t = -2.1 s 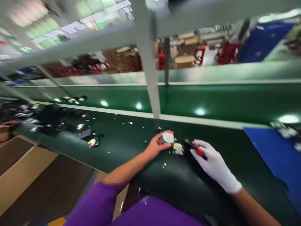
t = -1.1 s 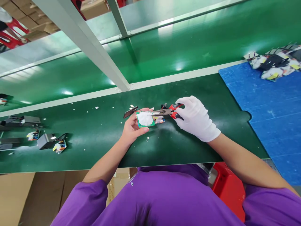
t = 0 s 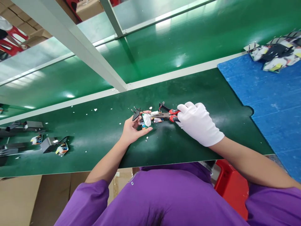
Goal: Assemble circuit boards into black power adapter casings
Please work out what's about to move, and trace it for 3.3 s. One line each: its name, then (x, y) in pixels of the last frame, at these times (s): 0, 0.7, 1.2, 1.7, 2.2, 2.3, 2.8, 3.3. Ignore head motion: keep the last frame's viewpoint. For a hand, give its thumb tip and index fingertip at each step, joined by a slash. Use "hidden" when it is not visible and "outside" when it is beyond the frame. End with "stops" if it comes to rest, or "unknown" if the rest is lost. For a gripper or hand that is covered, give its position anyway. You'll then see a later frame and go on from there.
red-handled needle-nose pliers: (168, 116) (168, 118) (176, 103) (178, 101) (176, 104) (174, 106) (147, 95) hidden
white-coated circuit board with wired plug cap: (146, 119) (140, 121) (132, 120) (132, 116) (129, 117) (127, 117) (105, 107) (103, 107)
left hand: (152, 129)/(149, 115) (140, 129)/(147, 114) (135, 122)/(140, 109) (140, 116)/(138, 110) (138, 115)/(133, 112) (136, 114)/(131, 111) (102, 107)/(102, 100) (106, 112)/(101, 100)
right hand: (180, 114)/(184, 120) (168, 120)/(175, 126) (177, 106)/(181, 109) (182, 105)/(184, 107) (184, 107)/(182, 105) (181, 108)/(179, 106) (156, 99)/(158, 95) (116, 126)/(118, 118)

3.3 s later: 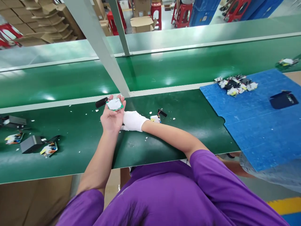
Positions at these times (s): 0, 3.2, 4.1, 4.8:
white-coated circuit board with wired plug cap: (115, 104) (158, 113) (166, 106) (169, 105)
black power adapter casing: (31, 144) (38, 133) hidden (151, 117)
left hand: (117, 109)/(114, 99) (45, 132)/(24, 131) (134, 112)/(144, 109) (158, 126)/(151, 110)
right hand: (118, 125)/(120, 119) (156, 115)/(156, 105) (164, 114)/(164, 99) (171, 111)/(169, 94)

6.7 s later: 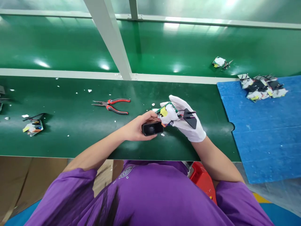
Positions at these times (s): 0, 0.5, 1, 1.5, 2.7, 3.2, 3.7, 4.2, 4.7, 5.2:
white-coated circuit board with wired plug cap: (169, 113) (168, 113) (160, 119) (155, 119) (163, 117) (159, 125) (160, 127) (160, 124) (167, 118) (160, 124)
black power adapter casing: (152, 128) (153, 127) (152, 133) (143, 123) (151, 120) (150, 124) (150, 124) (150, 124) (154, 123) (151, 125)
left hand: (157, 137)/(158, 123) (158, 138)/(159, 123) (152, 120)/(164, 127) (156, 133)/(155, 111) (161, 131)/(156, 110) (162, 135)/(159, 114) (162, 135)/(159, 114) (161, 136)/(159, 114) (164, 137)/(157, 115) (164, 139)/(156, 117)
right hand: (171, 124)/(169, 97) (169, 125)/(166, 100) (166, 125)/(159, 107) (155, 129)/(151, 107) (160, 128)/(164, 107) (154, 138)/(159, 115) (155, 140)/(160, 116) (156, 135)/(160, 114) (164, 130)/(168, 108) (157, 132)/(159, 113)

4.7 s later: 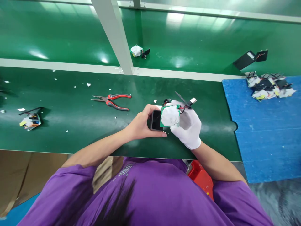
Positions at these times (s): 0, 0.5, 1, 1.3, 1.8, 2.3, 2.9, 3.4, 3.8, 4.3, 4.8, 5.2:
white-coated circuit board with wired plug cap: (170, 116) (163, 122) (162, 123) (161, 124) (162, 128) (162, 131) (160, 130) (157, 121) (156, 118) (158, 112) (153, 111) (153, 112)
black power adapter casing: (156, 121) (152, 122) (152, 123) (152, 124) (152, 127) (151, 128) (151, 128) (151, 123) (151, 121) (157, 114) (154, 113) (155, 113)
left hand: (166, 136)/(159, 112) (166, 138)/(158, 115) (163, 137)/(158, 115) (162, 137)/(159, 114) (162, 140)/(160, 116) (163, 142)/(160, 118) (162, 139)/(159, 119) (162, 129)/(158, 111) (162, 128)/(159, 111) (158, 113)/(162, 102) (150, 108)/(158, 103) (151, 109)/(158, 103)
right hand: (167, 128)/(172, 105) (159, 130)/(162, 110) (156, 132)/(160, 112) (156, 134)/(160, 113) (155, 141)/(160, 119) (155, 144)/(161, 127) (151, 141)/(159, 127) (151, 126)/(149, 110) (152, 123)/(151, 111) (153, 115)/(150, 106) (153, 118)/(152, 101) (153, 119)/(152, 100)

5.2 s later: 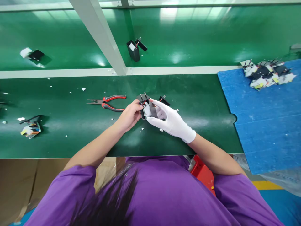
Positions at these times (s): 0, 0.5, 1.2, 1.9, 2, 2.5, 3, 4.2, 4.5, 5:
white-coated circuit board with wired plug cap: (147, 110) (152, 110) (154, 114) (151, 119) (152, 121) (153, 125) (151, 124) (152, 124) (152, 127) (152, 122)
black power adapter casing: (149, 111) (153, 112) (149, 116) (151, 118) (152, 119) (153, 122) (152, 123) (152, 123) (152, 124) (152, 122)
left hand: (145, 108)/(152, 101) (152, 111)/(149, 101) (159, 122)/(151, 115) (154, 125)/(154, 112) (154, 125)/(154, 112) (152, 122)/(159, 114) (153, 125)/(158, 115) (150, 124)/(157, 115) (149, 123)/(159, 118) (151, 128)/(154, 114)
right hand: (147, 118)/(146, 99) (155, 110)/(154, 105) (154, 109)/(153, 110) (166, 118)/(154, 123) (166, 117)/(153, 120) (158, 117)/(151, 121) (163, 119)/(153, 122) (161, 122)/(150, 122) (156, 123)/(151, 124) (164, 119)/(162, 123)

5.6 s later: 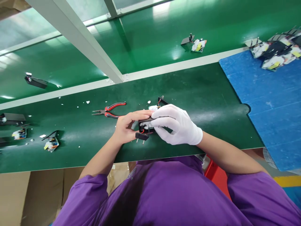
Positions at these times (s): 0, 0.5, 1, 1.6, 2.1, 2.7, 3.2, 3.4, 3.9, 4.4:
white-coated circuit board with wired plug cap: (147, 126) (146, 126) (145, 125) (145, 125) (145, 124) (145, 109) (145, 119) (144, 113) (144, 110) (146, 112)
black power adapter casing: (148, 126) (148, 126) (149, 126) (150, 126) (150, 126) (146, 119) (150, 122) (151, 124) (151, 119) (152, 124)
left hand: (151, 134)/(149, 119) (152, 134)/(151, 118) (152, 141)/(150, 118) (153, 136)/(151, 117) (151, 130)/(149, 115) (145, 107)/(150, 115) (149, 125)/(147, 111) (146, 122)/(147, 109) (153, 132)/(146, 109) (154, 138)/(148, 113)
right hand: (157, 123)/(152, 125) (155, 124)/(151, 126) (153, 125)/(150, 125) (153, 125)/(149, 125) (151, 128)/(147, 124) (152, 113)/(151, 112) (149, 124)/(145, 118) (149, 125)/(144, 117) (149, 127)/(151, 109) (148, 133)/(152, 115)

